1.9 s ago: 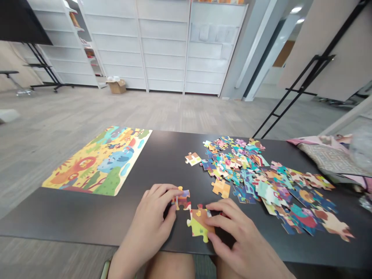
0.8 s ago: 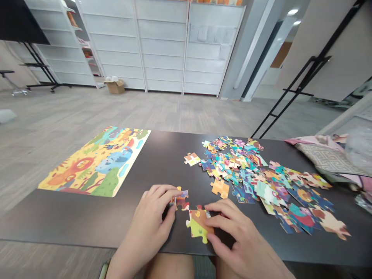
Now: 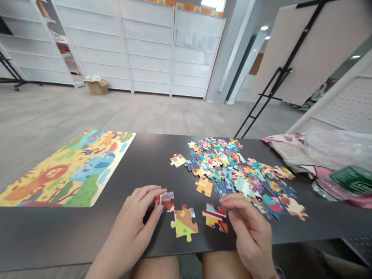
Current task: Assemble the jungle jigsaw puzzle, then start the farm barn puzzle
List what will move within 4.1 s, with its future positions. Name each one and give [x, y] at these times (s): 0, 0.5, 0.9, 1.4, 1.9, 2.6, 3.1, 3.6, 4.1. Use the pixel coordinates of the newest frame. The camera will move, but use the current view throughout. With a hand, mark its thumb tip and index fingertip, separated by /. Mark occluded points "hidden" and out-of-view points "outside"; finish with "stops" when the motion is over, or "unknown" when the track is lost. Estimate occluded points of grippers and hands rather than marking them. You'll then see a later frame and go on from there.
pale mint puzzle piece with red corner: [244, 186] [244, 186] [244, 186] [244, 186] [243, 185] [235, 196] [251, 182] [213, 181] [167, 169]
left hand: [161, 204]/[168, 194] [163, 207]/[169, 195] [165, 211]/[170, 197] [163, 211]/[168, 197] [161, 209]/[166, 196] [161, 211]/[165, 196] [163, 209]/[169, 197] [161, 201]/[167, 185] [164, 171]/[167, 168]
right hand: [234, 211]/[224, 210] [227, 227]/[219, 215] [230, 231]/[219, 218] [243, 208]/[230, 197] [258, 195]/[251, 191] [251, 204]/[238, 201] [262, 189]/[246, 175] [218, 174]/[214, 174] [181, 167]/[180, 165]

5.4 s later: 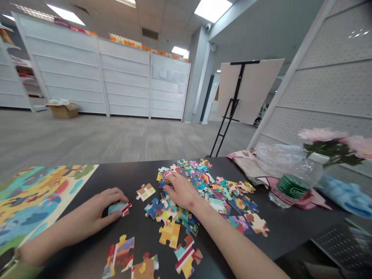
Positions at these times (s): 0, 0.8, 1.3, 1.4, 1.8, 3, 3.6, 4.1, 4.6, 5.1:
purple, orange and red puzzle piece: [119, 257] [119, 257] [119, 257] [119, 257] [119, 257] [114, 242] [110, 236] [112, 236] [110, 242] [105, 253]
pale mint puzzle piece with red corner: [119, 208] [110, 217] [106, 220] [106, 219] [106, 218] [106, 216] [103, 216] [103, 216] [106, 217] [111, 208]
barn roof peak puzzle piece: hidden [145, 206] [129, 219] [128, 219] [125, 218] [126, 207] stops
left hand: [123, 211]/[129, 207] [116, 220]/[125, 206] [110, 228]/[122, 212] [110, 227]/[122, 215] [109, 225]/[125, 216] [110, 214]/[124, 208] [112, 215]/[124, 211] [109, 217]/[124, 213] [107, 218]/[124, 212] [113, 205]/[122, 206]
right hand: [167, 184]/[165, 179] [148, 196]/[147, 188] [129, 213]/[124, 221] [130, 212]/[125, 220] [132, 207]/[125, 211] [118, 248]/[119, 235] [113, 247]/[105, 240] [117, 243]/[111, 233] [112, 245]/[118, 252] [131, 230]/[132, 231]

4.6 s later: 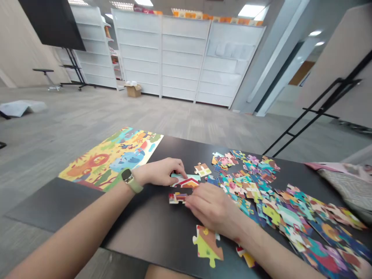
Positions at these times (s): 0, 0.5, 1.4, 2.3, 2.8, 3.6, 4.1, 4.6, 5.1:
purple, orange and red puzzle piece: [179, 198] [176, 204] [176, 204] [176, 204] [176, 204] [176, 204] [176, 204] [165, 216] [166, 227]
pale mint puzzle piece with red corner: [178, 179] [177, 173] stops
red barn window puzzle piece: hidden hidden hidden hidden [230, 184] [226, 168] [181, 180] [175, 186] [175, 186]
left hand: [176, 180]/[188, 181] [178, 172]/[184, 175] [182, 173]/[185, 176] [184, 173]/[186, 175] [184, 174]/[186, 175] [179, 175]/[186, 175] [179, 170]/[186, 171] [178, 177]/[185, 171] [179, 177]/[185, 171]
right hand: [188, 203]/[188, 210] [197, 198]/[196, 199] [240, 180]/[239, 179] [232, 192]/[224, 176] [249, 180]/[236, 171] [228, 173]/[224, 164] [180, 185]/[178, 179] [172, 227]/[163, 221] [200, 218]/[185, 207]

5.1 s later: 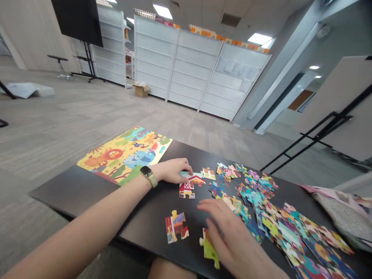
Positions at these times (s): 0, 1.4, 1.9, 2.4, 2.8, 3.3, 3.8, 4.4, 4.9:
green and brown puzzle piece: [210, 247] [209, 230] stops
red-striped teal and orange puzzle piece: [248, 253] [248, 253] [248, 253] [243, 254] [196, 189] stops

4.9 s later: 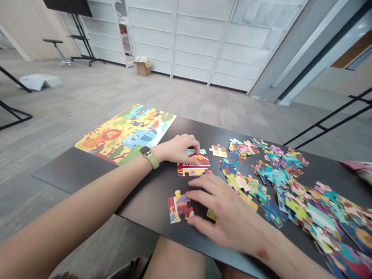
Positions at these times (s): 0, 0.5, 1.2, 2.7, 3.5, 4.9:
purple, orange and red puzzle piece: [180, 207] [186, 179] [186, 183] [181, 179] stops
green and brown puzzle piece: [212, 215] [212, 215] [212, 215] [206, 184] [206, 184] [209, 194]
left hand: [200, 164]/[197, 156] [199, 163]/[198, 155] [192, 176]/[199, 157] [192, 175]/[199, 158] [189, 174]/[200, 158] [185, 165]/[194, 151]
right hand: [193, 209]/[188, 197] [192, 189]/[185, 183] [233, 182]/[216, 181] [210, 196]/[200, 192] [212, 196]/[199, 187] [279, 175]/[272, 160]

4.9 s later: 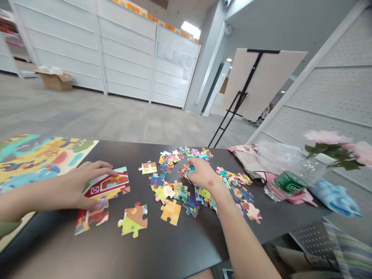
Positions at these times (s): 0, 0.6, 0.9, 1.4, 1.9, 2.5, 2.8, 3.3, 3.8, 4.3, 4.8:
dark red patterned puzzle piece: [186, 171] [183, 172] [181, 172] [177, 173] hidden hidden hidden hidden hidden hidden hidden
left hand: [104, 197]/[119, 176] [101, 203]/[118, 176] [95, 208]/[113, 178] [95, 204]/[113, 174] [121, 178]/[128, 165] [147, 175]/[151, 169] [146, 176]/[149, 173] [145, 178]/[146, 177] [141, 179]/[147, 175] [139, 184]/[151, 175] [101, 184]/[111, 169]
right hand: [192, 172]/[188, 161] [182, 178]/[182, 167] [179, 181]/[179, 162] [184, 164]/[180, 157] [169, 171]/[166, 162] [184, 164]/[179, 160] [173, 169]/[172, 160] [160, 174]/[161, 180] [182, 163]/[184, 157] [195, 162]/[195, 157] [191, 154]/[193, 152]

